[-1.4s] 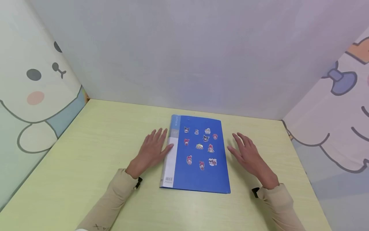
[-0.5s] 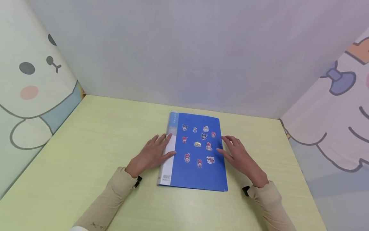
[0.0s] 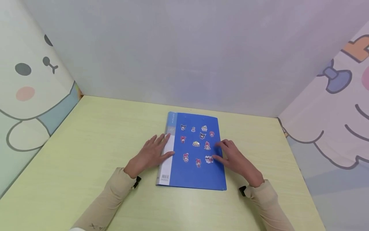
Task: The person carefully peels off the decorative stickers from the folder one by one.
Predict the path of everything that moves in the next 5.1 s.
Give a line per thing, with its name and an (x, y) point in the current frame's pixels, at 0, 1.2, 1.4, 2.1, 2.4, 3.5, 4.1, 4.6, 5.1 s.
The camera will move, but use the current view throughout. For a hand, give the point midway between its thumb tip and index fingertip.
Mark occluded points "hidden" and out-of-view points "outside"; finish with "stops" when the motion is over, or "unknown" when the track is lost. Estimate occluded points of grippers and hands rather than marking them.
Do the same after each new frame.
white and purple cartoon sticker: (209, 159) (209, 159) (209, 159) (208, 159) (208, 160) (209, 160) (209, 160) (213, 158) (224, 154)
right hand: (215, 154) (211, 161) (211, 161) (210, 162) (210, 162) (211, 161) (212, 162) (217, 160) (227, 156)

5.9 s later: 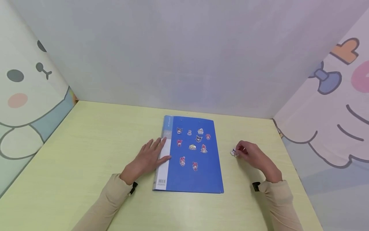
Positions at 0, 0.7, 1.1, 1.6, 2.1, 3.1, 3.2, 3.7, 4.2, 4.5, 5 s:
right hand: (238, 154) (241, 155) (241, 155) (240, 156) (238, 156) (220, 157) (219, 157) (210, 160) (204, 164) (201, 167) (198, 168)

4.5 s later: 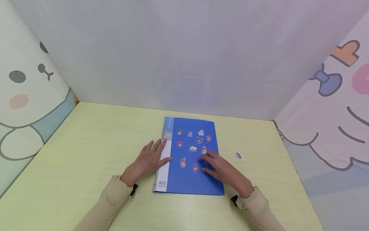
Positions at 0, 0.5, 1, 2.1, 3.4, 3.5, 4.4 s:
pink bunny sticker: (195, 168) (195, 168) (195, 168) (196, 169) (198, 164) (199, 164) (213, 162)
right hand: (201, 168) (198, 169) (195, 170) (196, 171) (200, 166) (201, 166) (215, 164)

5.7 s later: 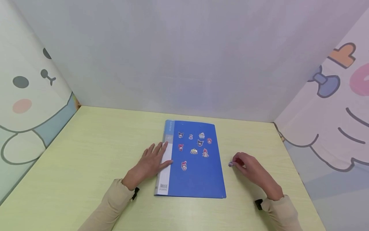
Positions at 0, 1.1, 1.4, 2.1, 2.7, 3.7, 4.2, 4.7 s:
right hand: (234, 167) (240, 166) (240, 167) (234, 163) (226, 159) (215, 156) (209, 155) (205, 155)

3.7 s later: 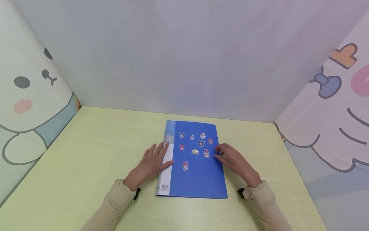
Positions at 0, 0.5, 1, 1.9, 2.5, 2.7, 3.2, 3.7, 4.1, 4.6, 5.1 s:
pink and white character sticker: (206, 153) (206, 153) (206, 153) (206, 154) (206, 154) (206, 154) (207, 154) (211, 152) (216, 150) (223, 149) (229, 148)
right hand: (217, 156) (210, 155) (207, 156) (206, 156) (208, 155) (208, 155) (210, 153) (213, 152) (219, 149) (226, 148) (232, 147)

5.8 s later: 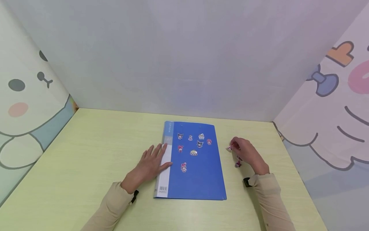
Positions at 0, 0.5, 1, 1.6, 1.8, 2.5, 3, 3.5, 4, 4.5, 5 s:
right hand: (233, 148) (231, 150) (230, 150) (226, 148) (223, 146) (215, 143) (211, 144) stops

